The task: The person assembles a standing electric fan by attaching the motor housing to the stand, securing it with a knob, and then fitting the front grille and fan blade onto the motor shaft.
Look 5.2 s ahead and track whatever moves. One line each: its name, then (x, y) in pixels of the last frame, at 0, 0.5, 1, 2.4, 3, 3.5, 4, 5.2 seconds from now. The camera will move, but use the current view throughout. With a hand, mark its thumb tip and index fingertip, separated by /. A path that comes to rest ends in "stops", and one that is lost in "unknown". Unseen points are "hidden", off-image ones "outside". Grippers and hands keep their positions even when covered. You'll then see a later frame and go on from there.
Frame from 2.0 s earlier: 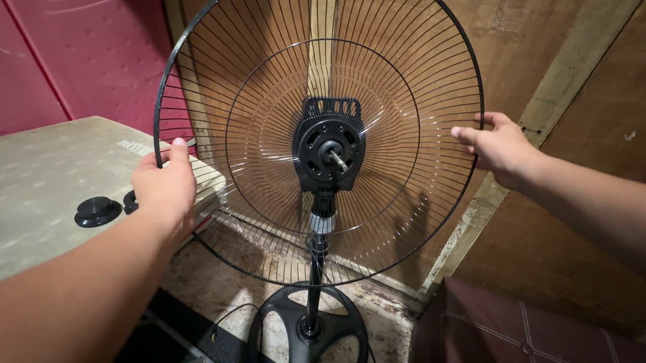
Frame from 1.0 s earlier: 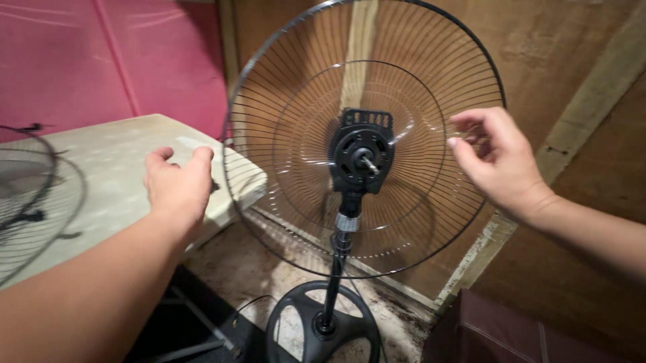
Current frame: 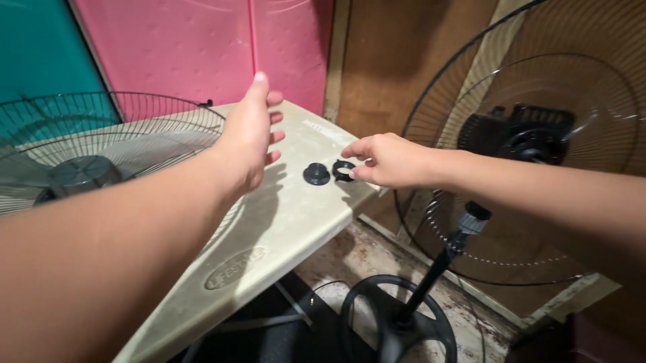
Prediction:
black plastic ring nut: (344, 171) (346, 168) (348, 166) (591, 190) (551, 177) (542, 169) stops
left hand: (261, 79)/(284, 98) (237, 61)/(260, 81) (219, 73)/(243, 90) (508, 122)/(506, 104) (417, 122)/(403, 101) (417, 125)/(414, 112) (417, 125)/(416, 117) (419, 124)/(416, 123)
right hand: (356, 174)/(347, 155) (353, 177)/(354, 168) (356, 176)/(354, 167) (574, 208)/(597, 171) (535, 190)/(572, 161) (530, 184)/(557, 152) (542, 188)/(559, 152) (536, 189)/(564, 155)

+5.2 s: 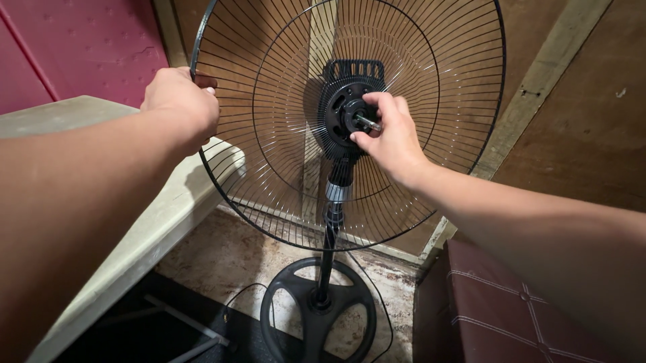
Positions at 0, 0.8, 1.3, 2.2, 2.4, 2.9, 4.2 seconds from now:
right hand: (355, 138)/(367, 99) (349, 138)/(354, 97) (363, 139)/(360, 91) (372, 138)/(349, 106) (363, 131)/(370, 106) (374, 146)/(360, 94) (364, 143)/(369, 105)

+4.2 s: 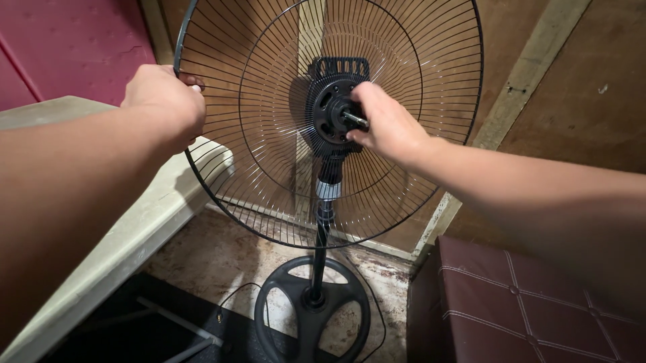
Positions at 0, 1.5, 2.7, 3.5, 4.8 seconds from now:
right hand: (353, 138)/(356, 100) (345, 138)/(372, 132) (357, 148)/(358, 127) (379, 137)/(356, 95) (348, 139)/(346, 94)

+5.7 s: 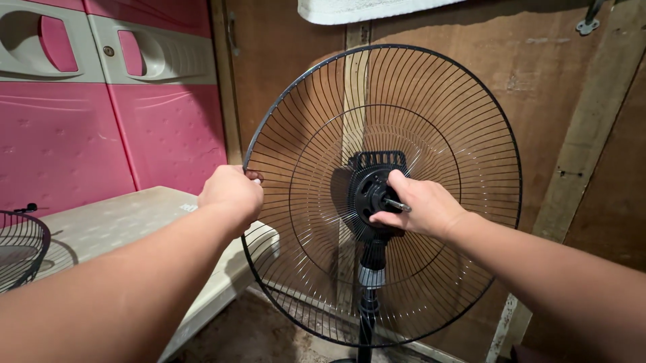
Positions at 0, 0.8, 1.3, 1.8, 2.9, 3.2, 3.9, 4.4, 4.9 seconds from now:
black plastic ring nut: (384, 199) (382, 201) (386, 212) (386, 216) (385, 214) (385, 216) (380, 219) stops
left hand: (252, 184)/(259, 182) (257, 185)/(260, 188) (258, 207)/(270, 195) (257, 201)/(268, 195) (255, 201)/(269, 193) (252, 208)/(272, 195) (262, 203)/(260, 205) (267, 208)/(235, 194) (144, 226)/(100, 215)
right hand: (376, 221)/(397, 190) (367, 211)/(404, 202) (399, 235)/(382, 204) (389, 241)/(381, 205) (373, 235)/(398, 208) (375, 237)/(398, 207) (504, 150)/(515, 140) (508, 157)/(521, 128) (410, 140)/(404, 122)

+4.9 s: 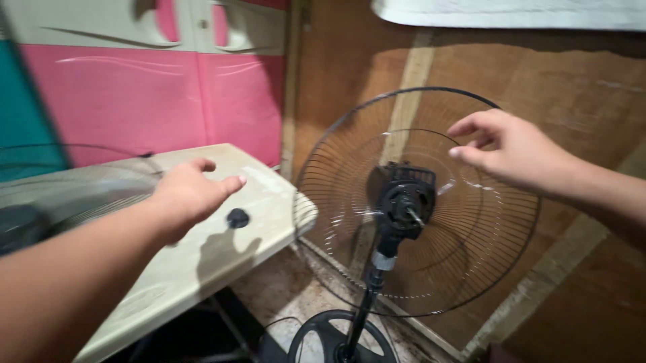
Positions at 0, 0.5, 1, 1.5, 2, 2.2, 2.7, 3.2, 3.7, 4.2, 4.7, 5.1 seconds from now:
translucent gray three-blade fan propeller: hidden outside outside (5, 233) outside (6, 153) (218, 131) (395, 185) (491, 214) (473, 267) (532, 217) (542, 236)
left hand: (240, 183)/(209, 168) (60, 212)/(32, 203) (28, 301)/outside (31, 295)/(19, 300) outside outside (74, 166)/(113, 162) (318, 131)/(311, 59) (477, 206)/(452, 220) (446, 279)/(440, 263) (413, 223)/(416, 233) (427, 219)/(441, 228)
right hand: (454, 154)/(454, 135) (212, 174)/(213, 157) (81, 239)/(94, 223) (10, 281)/(35, 271) (24, 251)/(17, 217) (61, 168)/(61, 120) (238, 127)/(241, 124) (413, 202)/(406, 202) (499, 233)/(479, 239) (482, 286)/(479, 288) (538, 234)/(530, 235) (544, 252)/(529, 253)

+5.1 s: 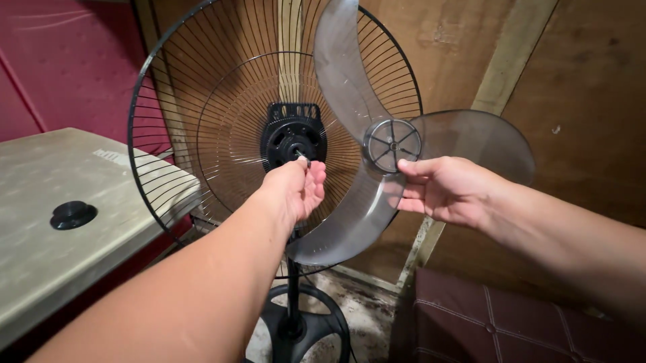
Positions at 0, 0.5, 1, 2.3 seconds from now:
translucent gray three-blade fan propeller: (393, 145) (394, 146) (394, 149) (314, 162)
left hand: (304, 158)/(318, 165) (306, 159)/(317, 165) (309, 155)/(317, 163) (298, 162)/(304, 161)
right hand: (400, 162)/(390, 167) (400, 160)/(391, 167) (400, 165)/(391, 170) (321, 178)/(315, 181)

